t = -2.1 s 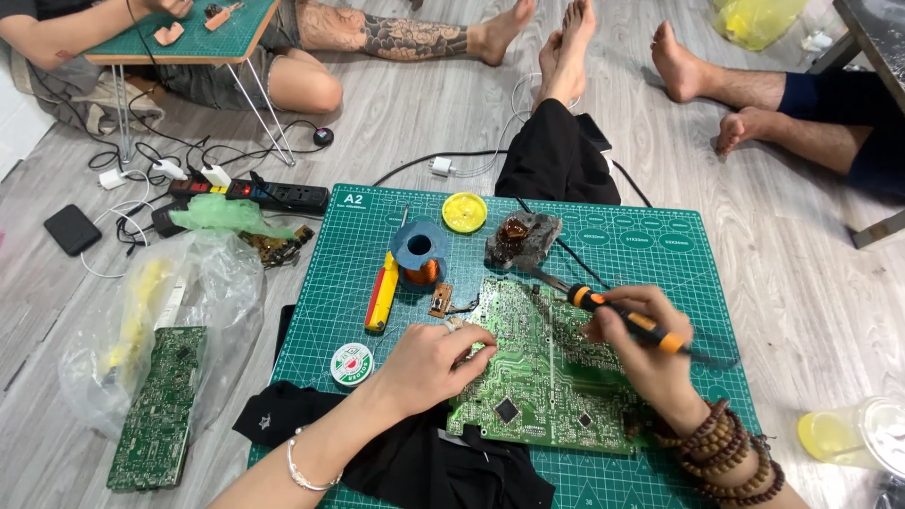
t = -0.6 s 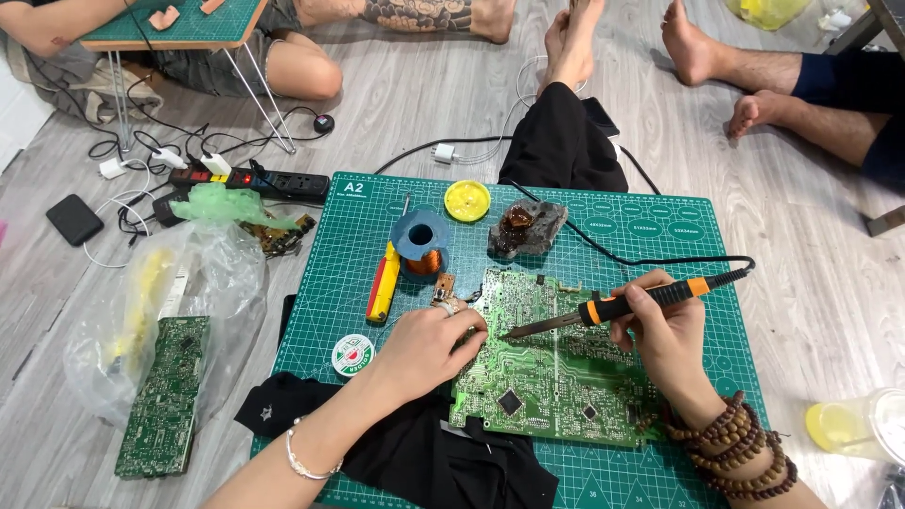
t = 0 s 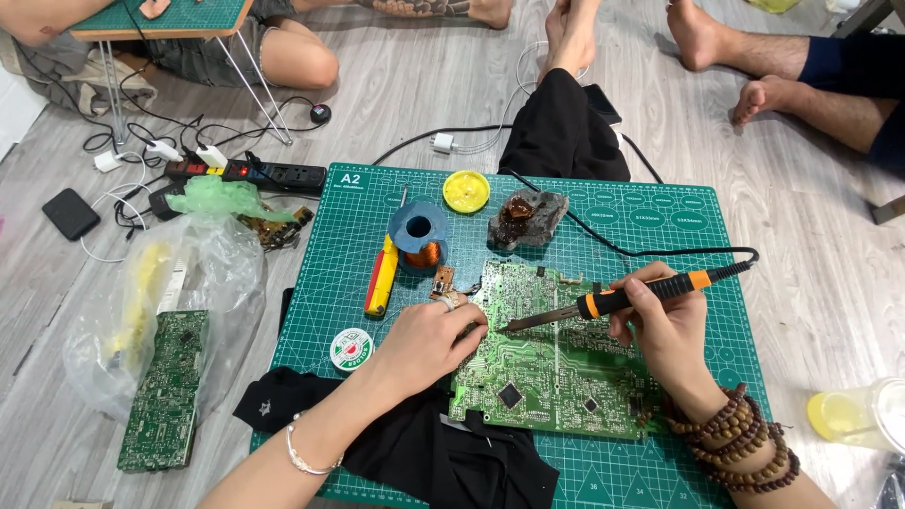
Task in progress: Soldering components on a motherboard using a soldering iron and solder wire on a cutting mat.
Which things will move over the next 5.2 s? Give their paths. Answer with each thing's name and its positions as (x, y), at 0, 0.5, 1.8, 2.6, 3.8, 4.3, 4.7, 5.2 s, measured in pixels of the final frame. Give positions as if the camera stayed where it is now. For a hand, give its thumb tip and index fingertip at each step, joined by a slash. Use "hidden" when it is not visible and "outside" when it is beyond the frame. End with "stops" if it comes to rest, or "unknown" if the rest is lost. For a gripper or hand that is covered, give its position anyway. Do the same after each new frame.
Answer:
black and orange soldering iron: (617, 301) (615, 301) (633, 306) (666, 309) (637, 323) stops
right hand: (632, 279)/(613, 287) (633, 278)/(613, 286) (652, 285)/(630, 293) (694, 286)/(677, 303) (655, 307)/(644, 311) stops

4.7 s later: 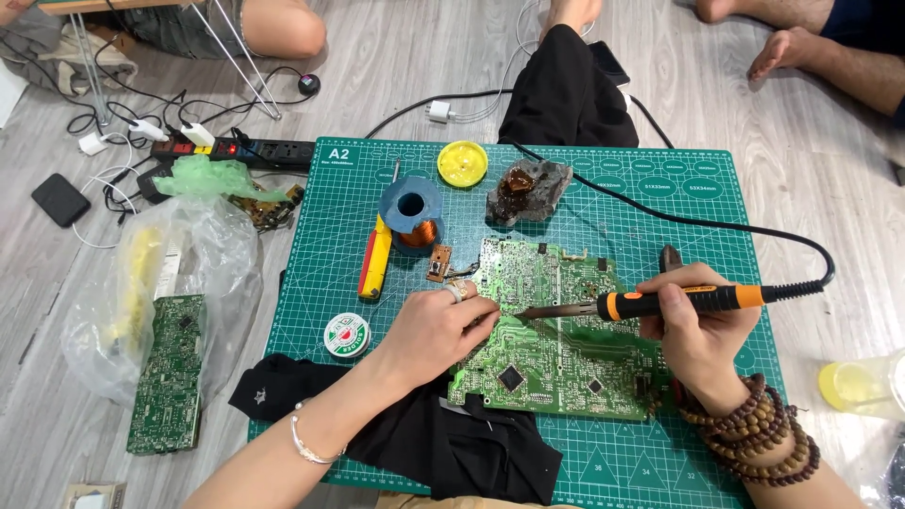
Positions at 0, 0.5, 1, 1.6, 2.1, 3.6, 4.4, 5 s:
black and orange soldering iron: (642, 304) (643, 303) (642, 305) (641, 302) (641, 303) (657, 279) stops
left hand: (491, 313)/(490, 310) (490, 313)/(489, 310) (490, 313)/(489, 312) (490, 314)/(489, 313) (489, 314)/(489, 310) (468, 298)/(465, 297) stops
right hand: (664, 287)/(651, 289) (661, 287)/(649, 290) (662, 286)/(650, 290) (661, 286)/(649, 290) (661, 287)/(649, 291) (676, 259)/(662, 268) stops

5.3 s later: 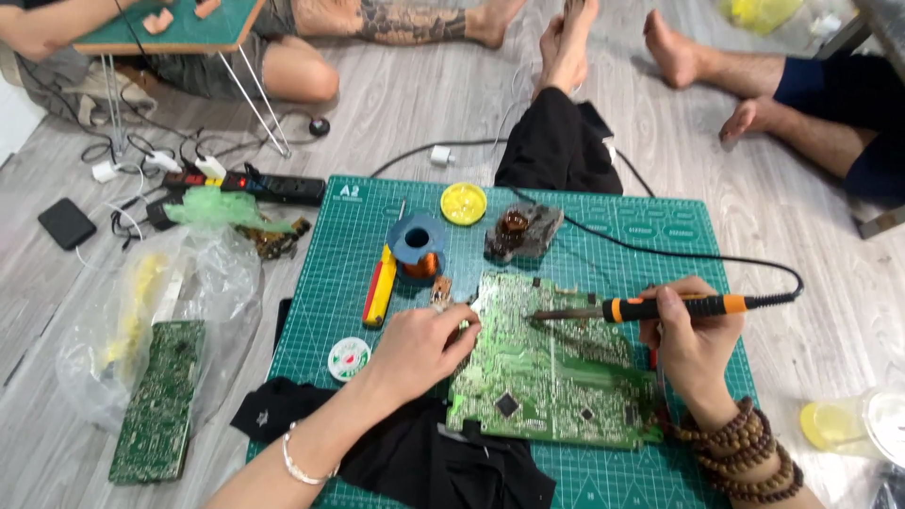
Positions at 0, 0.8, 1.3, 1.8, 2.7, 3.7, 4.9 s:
black and orange soldering iron: (642, 308) (642, 310) (639, 316) (596, 321) (588, 323) (604, 321) (593, 318)
left hand: (471, 326)/(468, 324) (466, 322)/(465, 320) (458, 309)/(457, 306) (453, 305)/(455, 305) (450, 308)/(453, 308) (449, 313)/(451, 314) (448, 326)/(446, 320)
right hand: (661, 290)/(651, 301) (659, 292)/(650, 303) (656, 303)/(659, 318) (613, 308)/(598, 317) (604, 309)/(592, 318) (624, 301)/(609, 314) (615, 306)/(608, 312)

